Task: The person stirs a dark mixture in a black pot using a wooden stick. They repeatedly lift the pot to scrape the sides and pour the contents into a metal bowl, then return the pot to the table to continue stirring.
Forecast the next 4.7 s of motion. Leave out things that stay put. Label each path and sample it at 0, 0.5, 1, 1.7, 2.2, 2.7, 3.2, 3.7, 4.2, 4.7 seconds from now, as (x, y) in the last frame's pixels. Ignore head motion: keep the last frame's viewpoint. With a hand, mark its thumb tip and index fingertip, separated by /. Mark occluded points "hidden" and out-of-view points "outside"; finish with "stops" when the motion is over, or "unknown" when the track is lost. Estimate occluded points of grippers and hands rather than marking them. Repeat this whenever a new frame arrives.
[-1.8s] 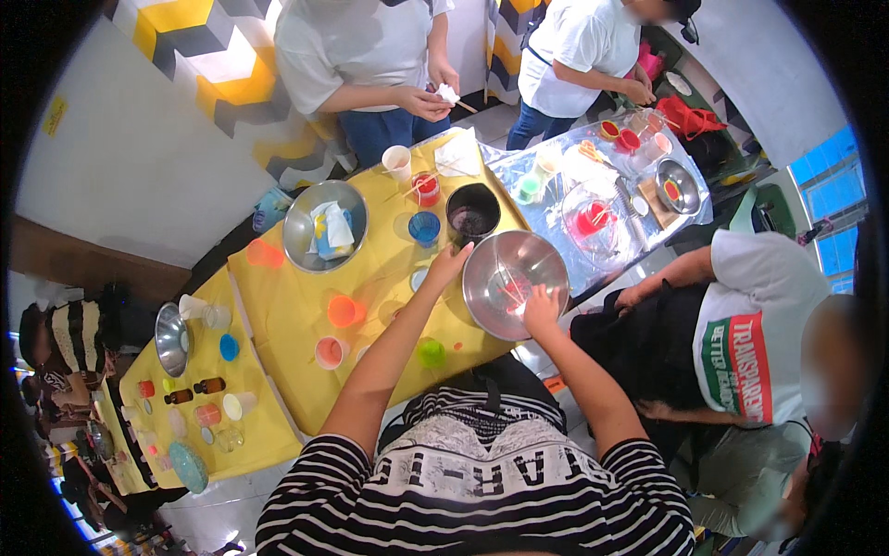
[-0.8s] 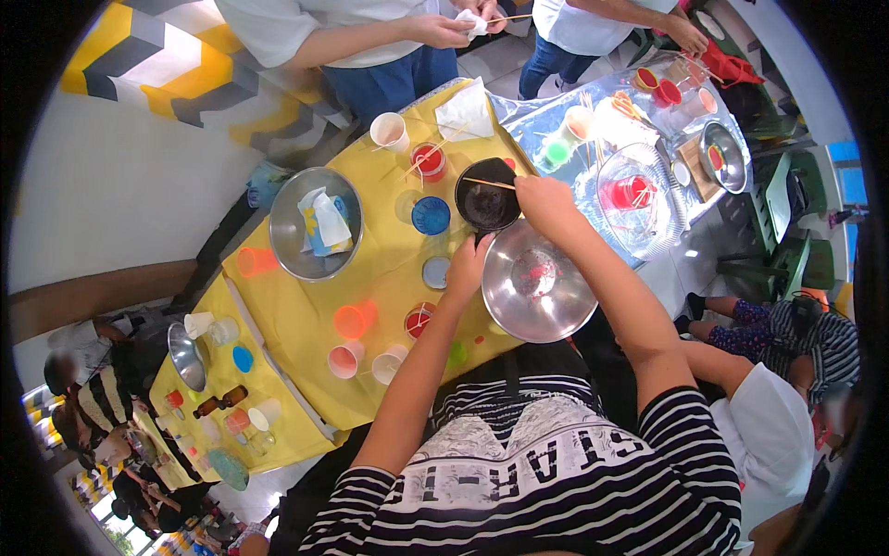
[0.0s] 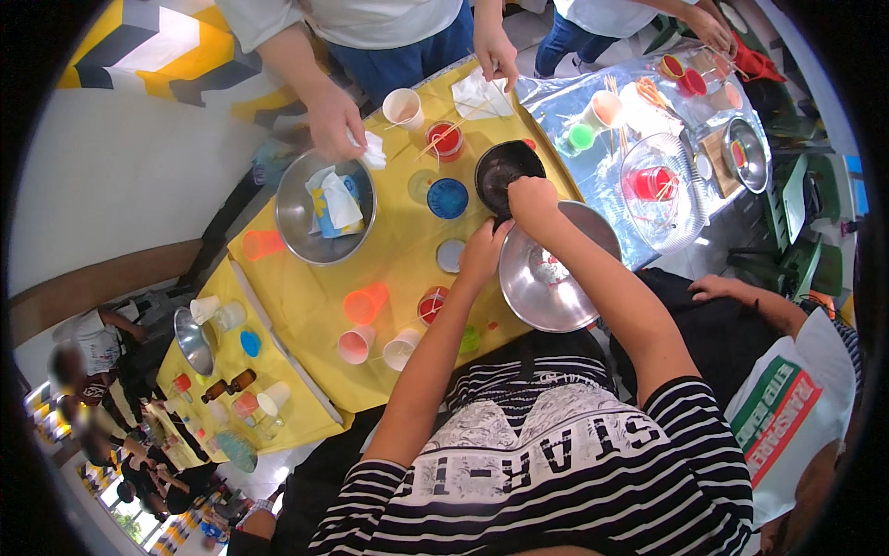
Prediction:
right hand: (519, 199)/(521, 202) (519, 202)/(520, 203) (513, 206)/(514, 204) (513, 198)/(513, 196) (515, 194)/(515, 193) (512, 200)/(512, 197) (519, 196)/(520, 195) (507, 200)/(509, 200) (518, 198)/(521, 195) (516, 173)/(517, 175)

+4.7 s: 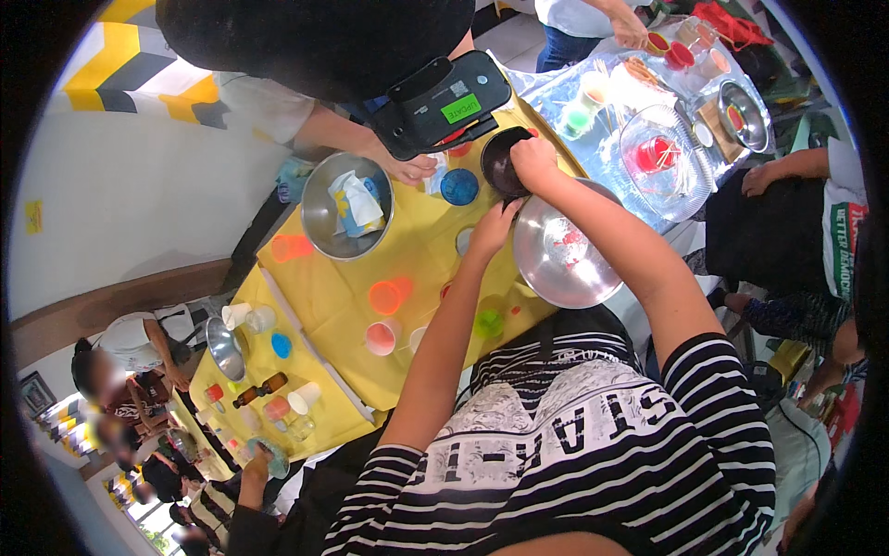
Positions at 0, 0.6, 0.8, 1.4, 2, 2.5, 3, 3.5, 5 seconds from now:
black pot with handle: (510, 163) (516, 161) (515, 161) (518, 161) (516, 160) (515, 162) (517, 162) (516, 161) (478, 160)
wooden stirring stick: hidden hidden hidden hidden hidden hidden hidden (606, 214) (638, 301)
left hand: (516, 201)/(511, 209) (519, 201)/(509, 211) (520, 200)/(510, 209) (521, 199)/(510, 210) (518, 199)/(510, 209) (521, 199)/(512, 208) (523, 200)/(510, 211) (518, 199)/(510, 204) (474, 205)/(474, 204)
right hand: (523, 160)/(524, 163) (523, 178)/(526, 180) (527, 170)/(531, 171) (532, 183)/(531, 179) (523, 182)/(525, 179) (530, 170)/(533, 170) (527, 176)/(529, 173) (603, 203)/(596, 218) (658, 295)/(643, 283)

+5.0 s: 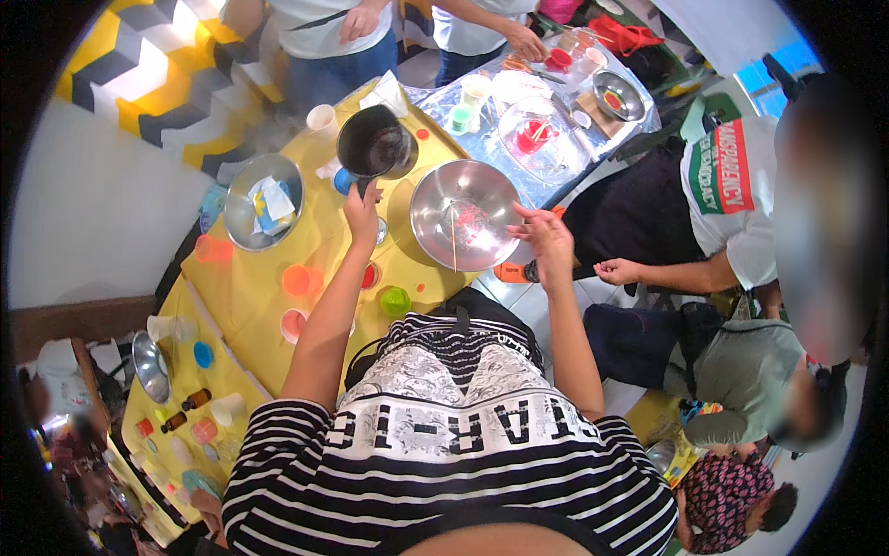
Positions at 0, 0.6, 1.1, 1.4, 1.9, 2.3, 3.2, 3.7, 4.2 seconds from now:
black pot with handle: (376, 145) (475, 183) (496, 200) (495, 200) (495, 211) (476, 213) stops
wooden stirring stick: (529, 231) (520, 218) (505, 213) (504, 221) (493, 231) (485, 238) (486, 241) (489, 247) (498, 245)
left hand: (374, 182)/(375, 185) (445, 229)/(417, 224) (470, 248)/(442, 238) (471, 246)/(442, 237) (465, 249)/(437, 239) (450, 247)/(424, 237) (443, 250)/(416, 234) (447, 254)/(413, 239) (447, 255)/(413, 241)
right hand: (545, 219)/(530, 215) (508, 206)/(513, 196) (497, 197)/(502, 186) (496, 202)/(498, 198) (491, 227)/(497, 213) (482, 222)/(485, 215) (486, 231)/(484, 218) (487, 235)/(485, 222) (489, 226)/(489, 214)

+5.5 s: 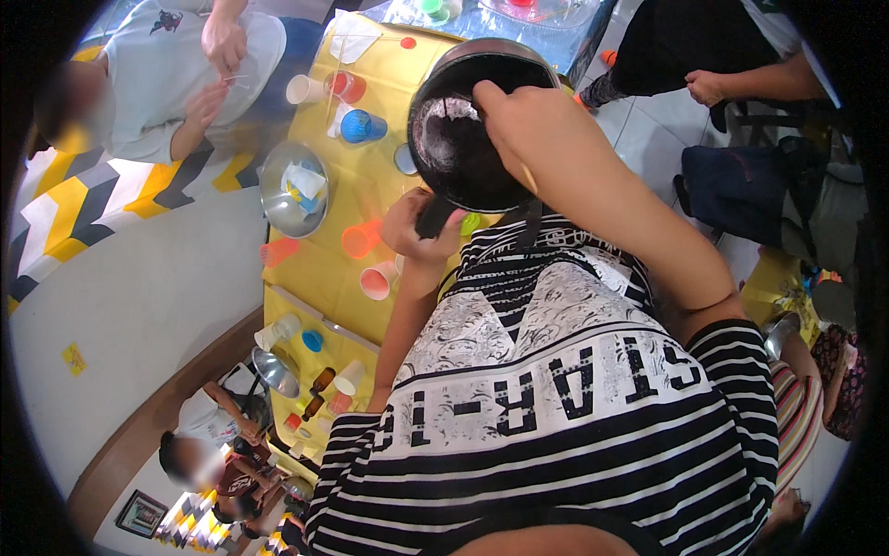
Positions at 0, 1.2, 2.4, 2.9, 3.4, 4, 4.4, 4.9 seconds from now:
black pot with handle: (479, 132) (502, 159) (505, 163) (497, 161) (497, 174) (493, 173) (502, 160) (503, 155)
wooden stirring stick: (514, 153) (503, 199) (508, 188) (506, 191) (511, 207) (498, 215) (525, 193) (515, 199)
left hand: (470, 207)/(432, 201) (504, 236)/(471, 239) (511, 240)/(476, 239) (503, 237)/(471, 237) (501, 248)/(468, 233) (495, 250)/(463, 242) (500, 232)/(469, 241) (506, 230)/(473, 238)
right hand: (497, 141)/(496, 116) (511, 186)/(514, 181) (512, 186)/(519, 177) (500, 176)/(516, 178) (506, 200)/(513, 195) (499, 203)/(506, 200) (508, 181)/(516, 170) (498, 192)/(507, 184)

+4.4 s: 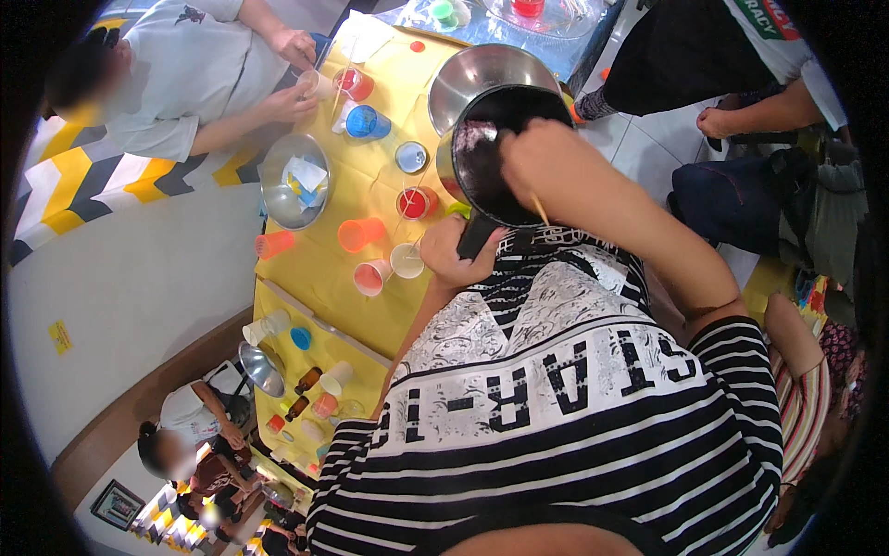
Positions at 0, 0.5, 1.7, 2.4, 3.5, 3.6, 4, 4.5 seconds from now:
black pot with handle: (506, 154) (507, 149) (484, 160) (427, 161) (477, 69) (489, 69) (541, 85) (511, 86)
wooden stirring stick: (528, 186) (517, 192) (528, 162) (485, 182) hidden hidden (587, 111) (583, 94)
left hand: (500, 227)/(469, 235) (507, 225)/(473, 232) (474, 231)/(432, 226) (436, 233)/(383, 246) (505, 122)/(503, 116) (529, 129)/(528, 121) (570, 149)/(564, 144) (583, 194)/(567, 186)
right hand: (512, 173)/(520, 163) (500, 183)/(510, 177) (512, 143)/(499, 132) (490, 180)/(489, 165) (548, 92)/(526, 91) (548, 86)/(525, 87) (590, 106)/(566, 109) (583, 100)/(558, 102)

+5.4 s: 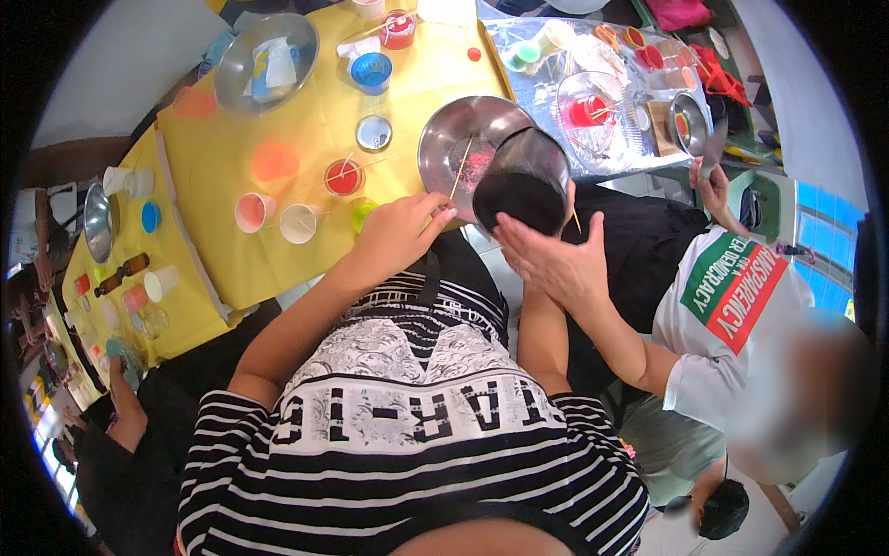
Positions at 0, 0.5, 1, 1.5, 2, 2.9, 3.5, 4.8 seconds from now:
black pot with handle: (524, 188) (538, 176) (546, 143) (537, 143) (537, 143) (487, 151) (493, 150) (523, 62)
wooden stirring stick: (575, 217) (606, 213) (578, 234) (553, 252) (545, 252) hidden hidden (679, 197)
left hand: (449, 216)/(445, 205) (461, 161)/(467, 161) (443, 187)/(449, 186) (392, 167)/(390, 148) (387, 175)/(383, 153) (447, 228)/(448, 198) (443, 219)/(446, 208) (492, 145)/(453, 146)
right hand: (584, 208)/(540, 184) (545, 194)/(510, 185) (556, 158)/(533, 153) (553, 227)/(535, 230) (545, 224)/(532, 230) (522, 239)/(502, 245) (517, 199)/(501, 186) (681, 209)/(677, 195)

